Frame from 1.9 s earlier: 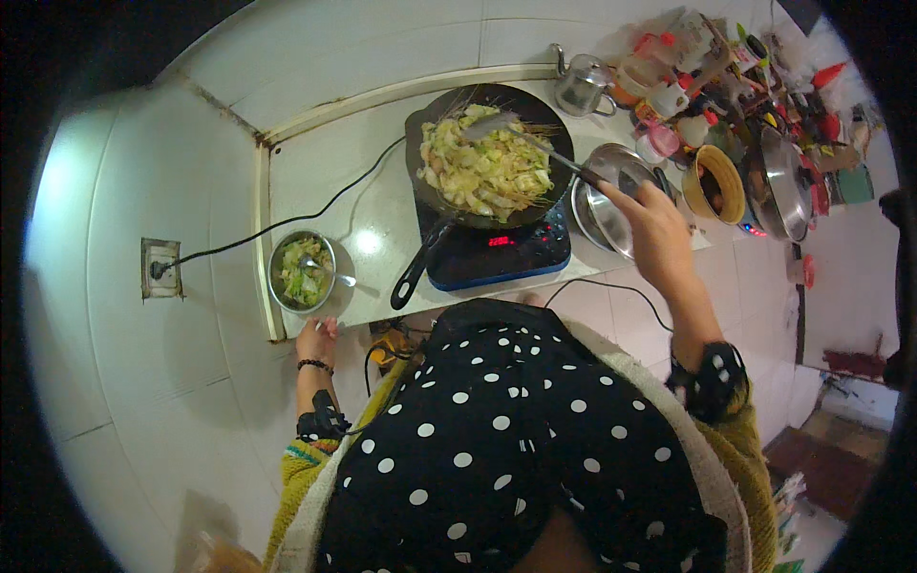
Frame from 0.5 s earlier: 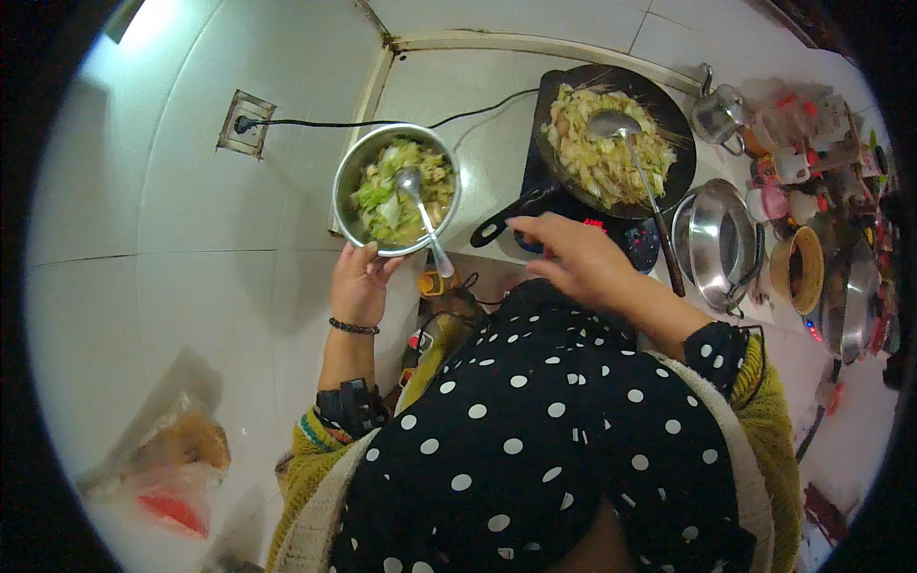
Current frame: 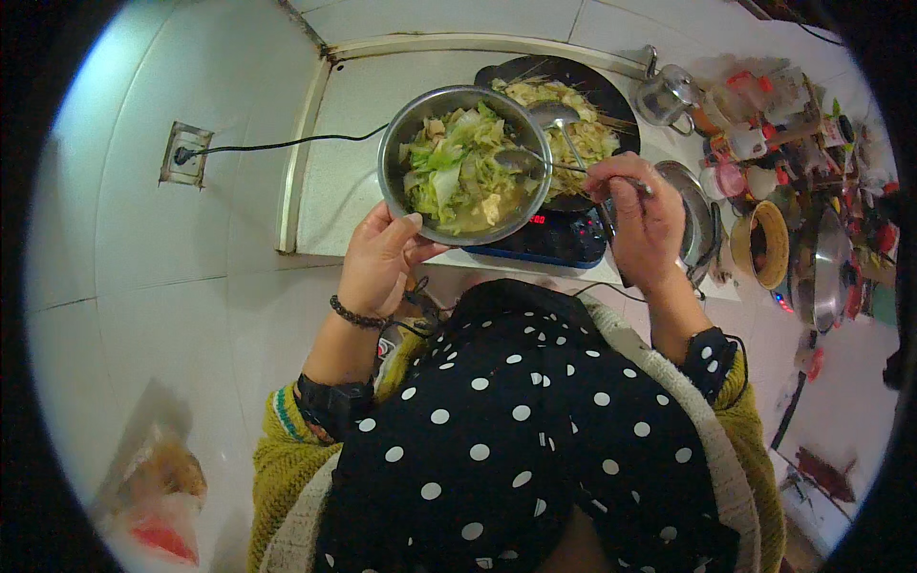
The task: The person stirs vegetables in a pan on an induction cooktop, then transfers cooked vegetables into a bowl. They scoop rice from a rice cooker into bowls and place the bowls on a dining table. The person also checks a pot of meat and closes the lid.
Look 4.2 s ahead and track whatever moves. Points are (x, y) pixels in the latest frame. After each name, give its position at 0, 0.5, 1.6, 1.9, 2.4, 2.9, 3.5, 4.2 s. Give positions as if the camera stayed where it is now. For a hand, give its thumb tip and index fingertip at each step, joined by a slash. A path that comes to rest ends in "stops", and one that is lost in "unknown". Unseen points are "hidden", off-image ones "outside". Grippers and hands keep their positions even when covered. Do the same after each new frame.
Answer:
steel mixing bowl: (464, 166) (501, 171) (525, 260) (516, 249) (504, 224) (511, 201) (497, 173) (487, 132)
metal spoon: (562, 166) (561, 209) (771, 495) (757, 417) (653, 276) (662, 272) (577, 206) (465, 156)
left hand: (417, 212)/(424, 192) (433, 208)/(445, 195) (366, 315)/(397, 289) (359, 304)/(389, 281) (357, 273)/(390, 253) (363, 259)/(397, 243) (421, 198)/(435, 191) (452, 143)/(457, 147)
right hand: (600, 186)/(591, 176) (609, 181)/(586, 193) (852, 151)/(829, 193) (851, 165)/(829, 196) (827, 214)/(782, 227) (820, 221)/(759, 255) (660, 157)/(630, 160) (519, 189)/(510, 173)

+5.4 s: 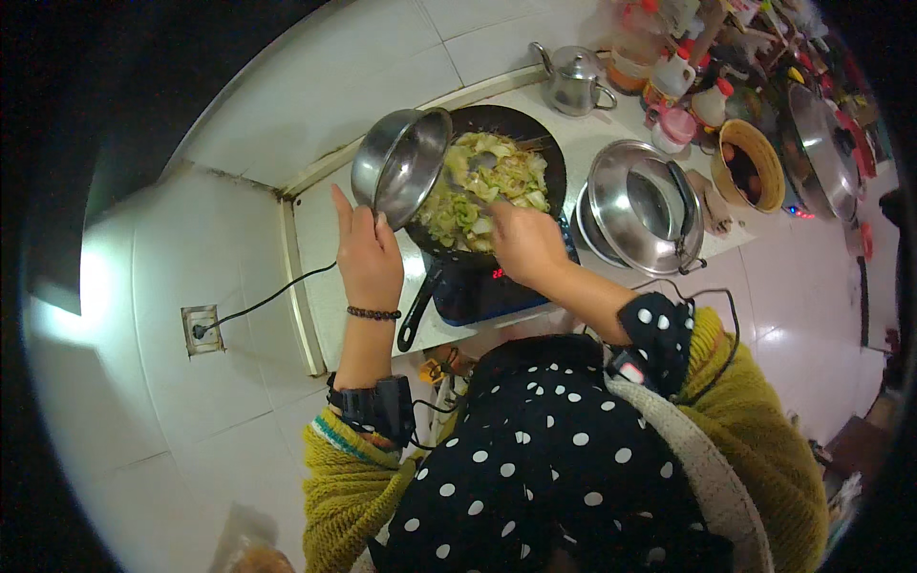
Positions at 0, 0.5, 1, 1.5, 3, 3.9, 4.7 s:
metal spatula with dark handle: (490, 162) (490, 162) (519, 208) (532, 181) (546, 204) (512, 227) (512, 227)
steel mixing bowl: (401, 169) (374, 204) (341, 298) (356, 322) (346, 320) stops
metal spoon: (470, 196) (459, 229) (356, 318) stops
steel and glass wok lid with long black handle: (645, 206) (645, 206) (645, 206) (645, 206) (645, 206) (645, 206) (648, 182)
left hand: (382, 217)/(377, 216) (359, 251)/(362, 251) (338, 342)/(340, 331) (362, 354)/(365, 356) (429, 333)/(424, 294) stops
right hand: (489, 227)/(484, 214) (475, 240)/(471, 235) (533, 264)/(537, 235) (623, 230)/(587, 196) (598, 255)/(594, 238) (577, 255)/(582, 243) (688, 154)/(687, 142)

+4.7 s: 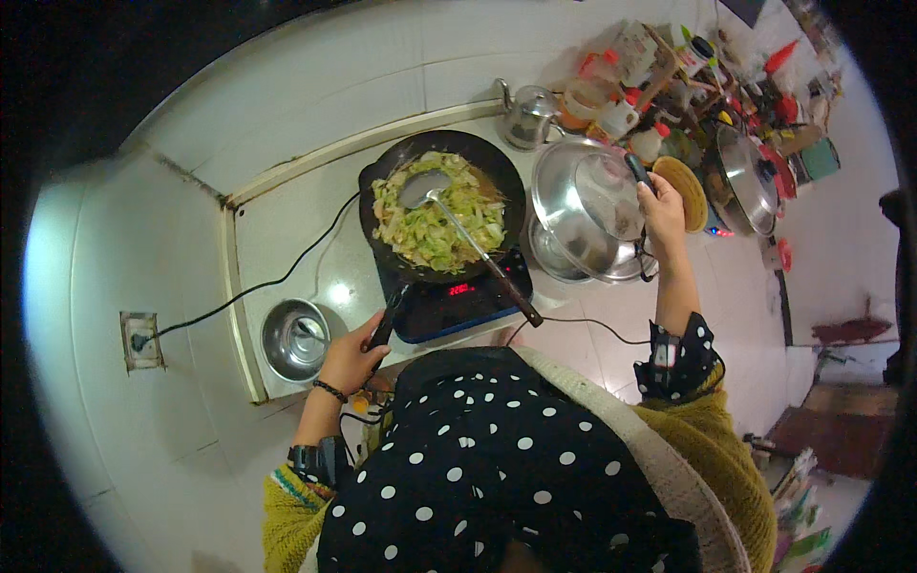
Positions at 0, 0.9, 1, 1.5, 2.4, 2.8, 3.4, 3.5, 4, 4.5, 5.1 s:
metal spatula with dark handle: (473, 245) (491, 259) (483, 253) (605, 250) (772, 356) (804, 341) (815, 302) (817, 286) (798, 210) (759, 180) (801, 225)
steel and glass wok lid with long black handle: (595, 208) (394, 207) (396, 191) (420, 196) (409, 185) stops
large domed steel pot lid with black knob: (745, 180) (745, 180) (745, 180) (745, 180) (745, 180) (745, 180) (745, 181) (747, 181) (747, 119) (728, 133) (729, 127)
left hand: (386, 351)/(380, 311) (381, 149)/(398, 155) (377, 144)/(394, 149) (387, 144)/(404, 149) (497, 208)/(491, 197) (749, 218)/(748, 206) (770, 164)/(773, 154) (771, 160)/(775, 152) (776, 126)/(770, 109) (759, 140)/(752, 124) (756, 135)/(751, 118)
right hand: (632, 184)/(632, 174) (512, 274)/(526, 238) (518, 303)/(527, 271) (627, 331)/(613, 328) (762, 419)/(751, 403) (790, 393)/(785, 381) (816, 345)/(807, 336) (820, 329)/(812, 320) (819, 256)/(815, 247) (786, 200)/(782, 198) (830, 242)/(825, 229)

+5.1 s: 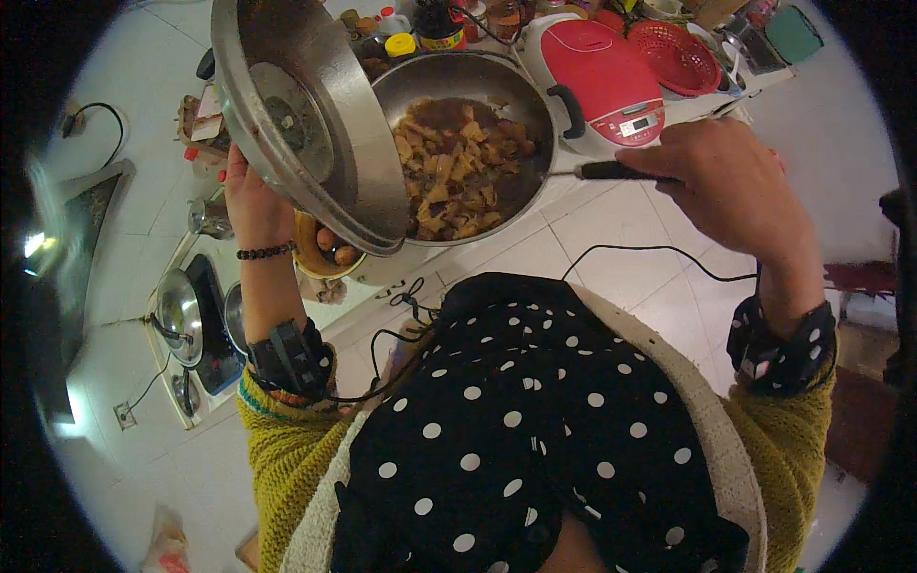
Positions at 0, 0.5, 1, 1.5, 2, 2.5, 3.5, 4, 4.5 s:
metal spatula with dark handle: (552, 173) (512, 185) (486, 121) (524, 159) (506, 157) (514, 134) (564, 172) (531, 167) (481, 169)
large domed steel pot lid with black knob: (308, 122) (302, 123) (293, 120) (294, 118) (304, 118) (325, 125) (333, 112) (330, 108) (340, 95)
left hand: (263, 145)/(259, 122) (261, 149)/(256, 125) (258, 145)/(254, 122) (257, 149)/(248, 125) (261, 147)/(256, 127) (274, 145)/(269, 126) (278, 137)/(275, 118) (277, 138)/(272, 116) (277, 114)/(279, 91)
right hand: (667, 184)/(632, 157) (600, 219)/(561, 183) (556, 149)/(521, 121) (638, 149)/(590, 142) (594, 163)/(556, 145) (597, 103)/(599, 100) (680, 195)/(645, 173) (611, 193)/(583, 169) (544, 191)/(513, 171)

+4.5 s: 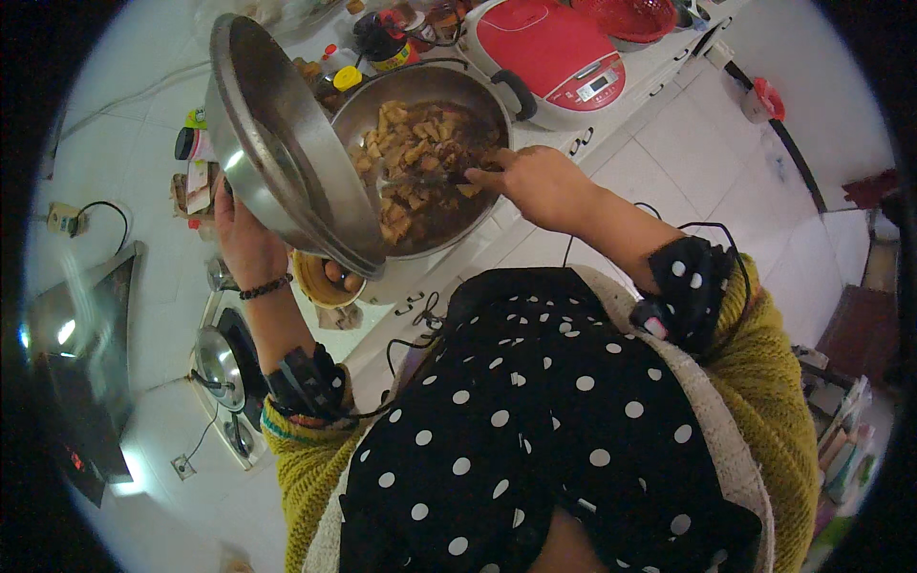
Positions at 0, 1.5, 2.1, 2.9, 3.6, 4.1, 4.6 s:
metal spatula with dark handle: (437, 179) (565, 184) stops
large domed steel pot lid with black knob: (294, 148) (431, 160) (434, 147) (438, 131) stops
white rice paddle: hidden (723, 11) (723, 11) (723, 11) (698, 12) (706, 14) (737, 31)
small blue steel-lined bowl: hidden (719, 25) (719, 25) (719, 25) (719, 25) (720, 26) (749, 32)
left hand: (243, 182)/(241, 160) (365, 155)/(362, 111) (610, 130)/(597, 88) (621, 141)/(583, 89) (651, 133)/(611, 110) (729, 97)/(714, 97) (740, 48)/(724, 49)
right hand: (505, 184)/(471, 171) (748, 292)/(746, 269) (781, 275)/(774, 257) (787, 130)/(778, 121) (694, 22)/(689, 14) (706, 26)/(706, 23) (735, 42)/(737, 41)

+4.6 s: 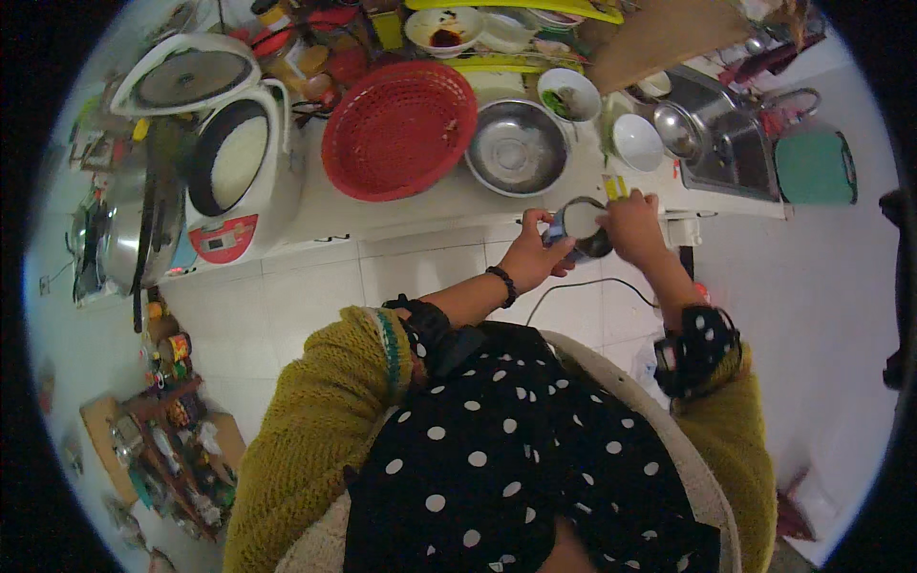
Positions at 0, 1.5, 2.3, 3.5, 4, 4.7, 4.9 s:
white rice paddle: (608, 212) (260, 183) (168, 190) (241, 187) (199, 160) (197, 156) (221, 175)
small blue steel-lined bowl: (582, 229) (193, 273) (170, 200) (177, 276) (168, 232) (169, 227) (173, 263)
left hand: (571, 239)/(555, 222) (198, 301)/(214, 293) (180, 231)/(202, 219) (169, 308)/(192, 298) (168, 264)/(190, 256) (174, 260)/(194, 249) (169, 293)/(191, 285)
right hand: (603, 223)/(614, 222) (274, 177)/(286, 170) (222, 184)/(198, 174) (258, 180)/(268, 179) (227, 148)/(238, 146) (243, 153)/(231, 140) (255, 174)/(254, 168)

